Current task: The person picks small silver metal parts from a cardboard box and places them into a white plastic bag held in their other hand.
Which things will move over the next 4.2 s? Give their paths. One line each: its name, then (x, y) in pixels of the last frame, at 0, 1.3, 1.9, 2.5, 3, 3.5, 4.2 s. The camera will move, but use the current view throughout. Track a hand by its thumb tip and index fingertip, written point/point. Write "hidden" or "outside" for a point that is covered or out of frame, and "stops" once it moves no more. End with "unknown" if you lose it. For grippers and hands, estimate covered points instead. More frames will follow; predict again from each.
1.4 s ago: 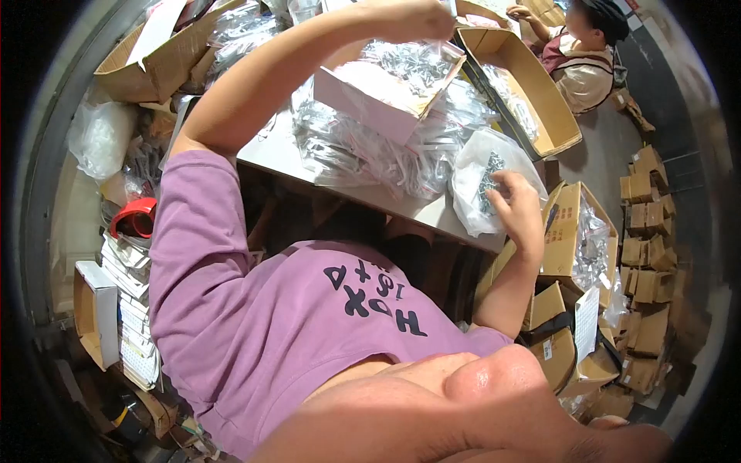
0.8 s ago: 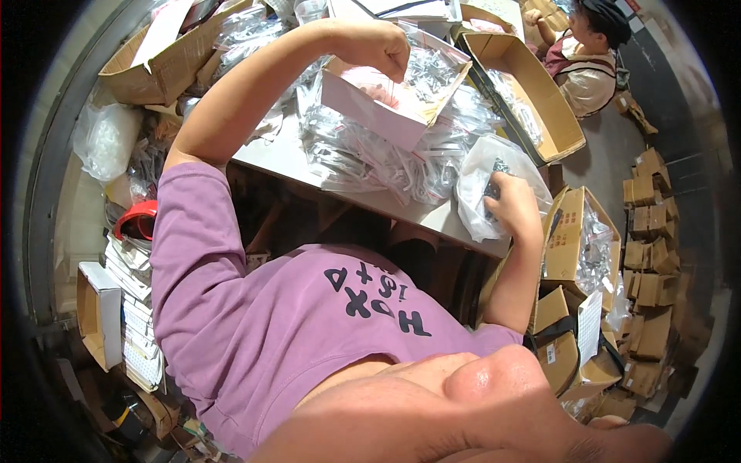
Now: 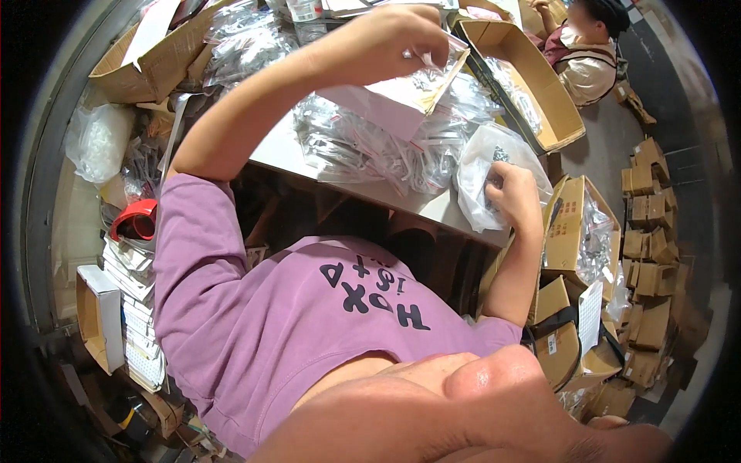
small clear zip bag: (426, 63) (506, 181) stops
left hand: (429, 58)/(436, 53) (501, 188)/(496, 183) (495, 195)/(491, 189) (495, 193)/(492, 186) (497, 203)/(488, 187) (501, 212)/(499, 196) (509, 214)/(504, 198)
right hand: (493, 185)/(494, 176) (513, 179)/(514, 174) (520, 180)/(520, 175) (517, 183)/(518, 178) (518, 181)/(519, 174) (509, 182)/(507, 174) (510, 179)/(503, 170)

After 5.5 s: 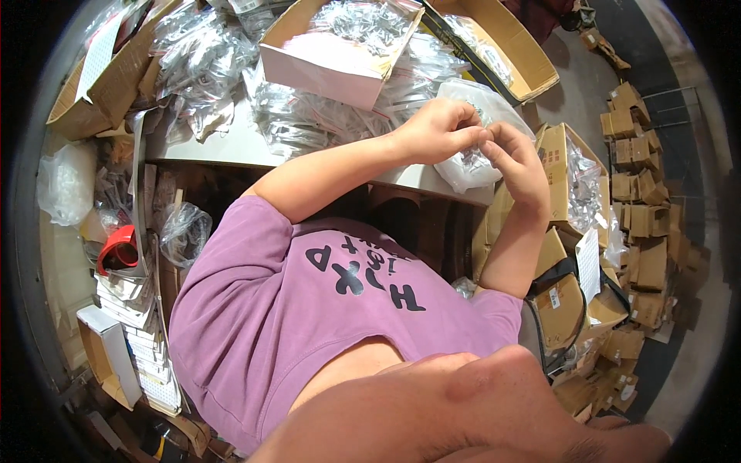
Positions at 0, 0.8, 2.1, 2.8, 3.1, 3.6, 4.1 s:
small clear zip bag: (475, 149) (474, 145) (457, 158) (455, 158) (459, 161) (456, 161) (452, 158)
left hand: (485, 136)/(471, 141) (471, 159)/(479, 137) (449, 154)/(449, 133) (448, 152)/(448, 133) (452, 155)/(451, 137) (446, 152)/(446, 135) (442, 147)/(444, 133)
right hand: (481, 145)/(480, 145) (495, 143)/(493, 140) (473, 153)/(471, 150) (468, 151)/(465, 162) stops

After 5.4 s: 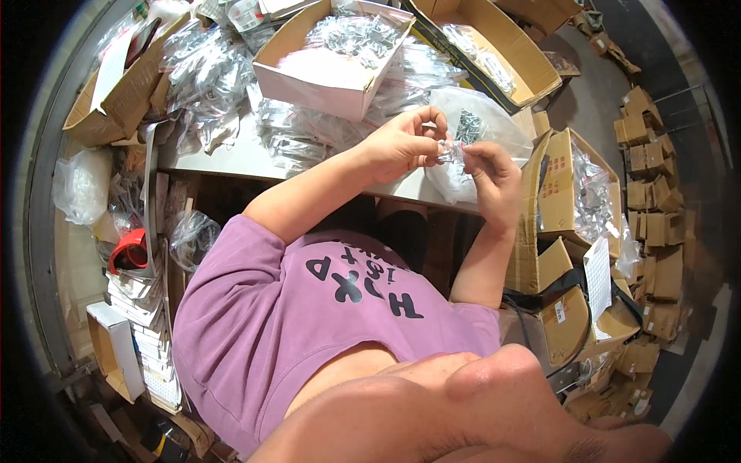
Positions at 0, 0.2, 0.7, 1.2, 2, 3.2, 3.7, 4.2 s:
small clear zip bag: (450, 153) (456, 151) (462, 149) (463, 143) (454, 134) outside hidden hidden
left hand: (447, 149)/(445, 132) (450, 149)/(451, 132) (461, 143)/(452, 127) (463, 146)/(458, 131) (458, 151)/(458, 130) (381, 2)/outside (337, 63)/(340, 55) (387, 75)/(380, 69)
right hand: (465, 160)/(466, 151) (465, 157)/(468, 147) (471, 149)/(471, 142) (466, 148)/(469, 138) (460, 144)/(465, 136) (468, 149)/(466, 140) (468, 152)/(466, 137) (460, 153)/(462, 147)

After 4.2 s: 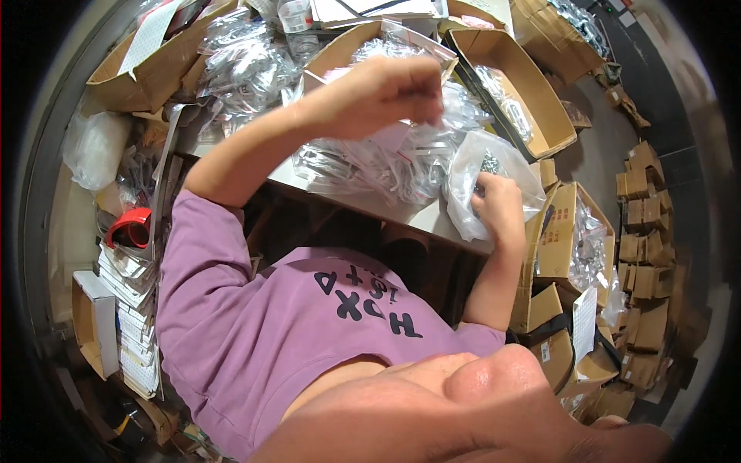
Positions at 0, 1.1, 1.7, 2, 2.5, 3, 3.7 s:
small clear zip bag: (435, 118) (499, 195) stops
left hand: (432, 114)/(427, 106) (489, 199)/(489, 190) (490, 202)/(488, 192) (497, 209)/(488, 192) (494, 204)/(484, 195) (498, 216)/(489, 198) (500, 219)/(500, 209)
right hand: (474, 193)/(477, 187) (514, 190)/(517, 184) (515, 191)/(517, 183) (516, 189)/(517, 183) (516, 191)/(518, 184) (509, 191)/(510, 184) (507, 190)/(505, 185)

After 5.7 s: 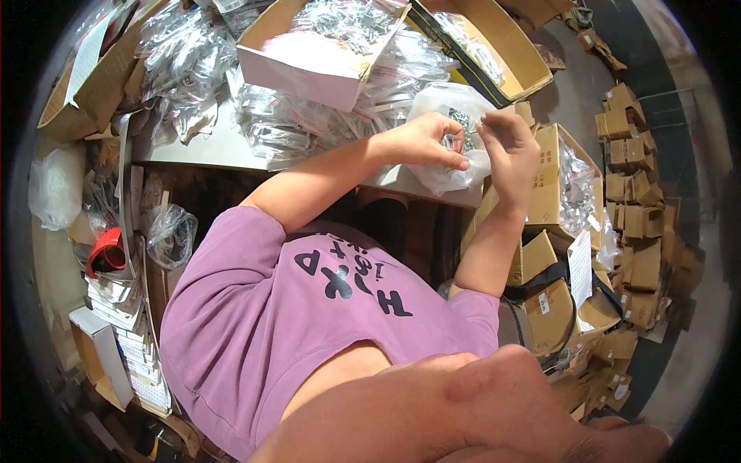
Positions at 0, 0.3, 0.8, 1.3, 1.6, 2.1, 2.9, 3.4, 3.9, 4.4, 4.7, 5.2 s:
small clear zip bag: hidden hidden hidden hidden hidden hidden hidden hidden (351, 23) (465, 178) (473, 140) (470, 137)
left hand: (464, 171)/(450, 155) (464, 160)/(464, 151) (468, 133)/(470, 138) (470, 145)/(464, 150) (468, 135)/(465, 143) (449, 137)/(444, 123) (300, 49)/(296, 42) (294, 43)/(288, 27) (350, 24)/(335, 15) (449, 178)/(460, 173) (471, 148)/(465, 144) (471, 156)/(464, 145)
right hand: (474, 132)/(477, 121) (466, 146)/(465, 132) (469, 147)/(476, 139) (468, 154)/(468, 155) (477, 148)/(478, 154) (468, 144)/(466, 148) (448, 136)/(453, 136) (451, 148)/(453, 129) (451, 146)/(450, 136) (462, 138)/(461, 128) (480, 131)/(482, 124) (485, 133)/(490, 122)

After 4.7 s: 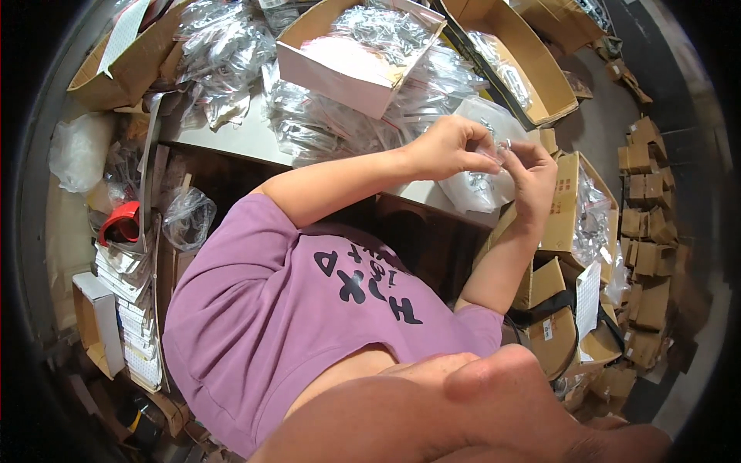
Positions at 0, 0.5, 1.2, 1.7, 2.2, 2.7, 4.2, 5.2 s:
small clear zip bag: (496, 160) (493, 156) (487, 156) (484, 153) (478, 153) (474, 152) (482, 172) (477, 164)
bunch of small silver screws: (505, 145) (508, 146) (491, 154) hidden hidden hidden hidden hidden
left hand: (493, 168)/(487, 163) (492, 175)/(486, 164) (499, 183)/(497, 171) (489, 172)/(482, 162) (488, 180)/(475, 170) (477, 169)/(467, 163) (481, 200)/(486, 169) (475, 155)/(474, 153)
right hand: (503, 151)/(506, 145) (508, 154)/(514, 143) (498, 161)/(496, 148) (497, 150)/(495, 138) (488, 165)/(488, 157) (486, 163)/(486, 156) (472, 178)/(476, 166) (484, 173)/(487, 163)

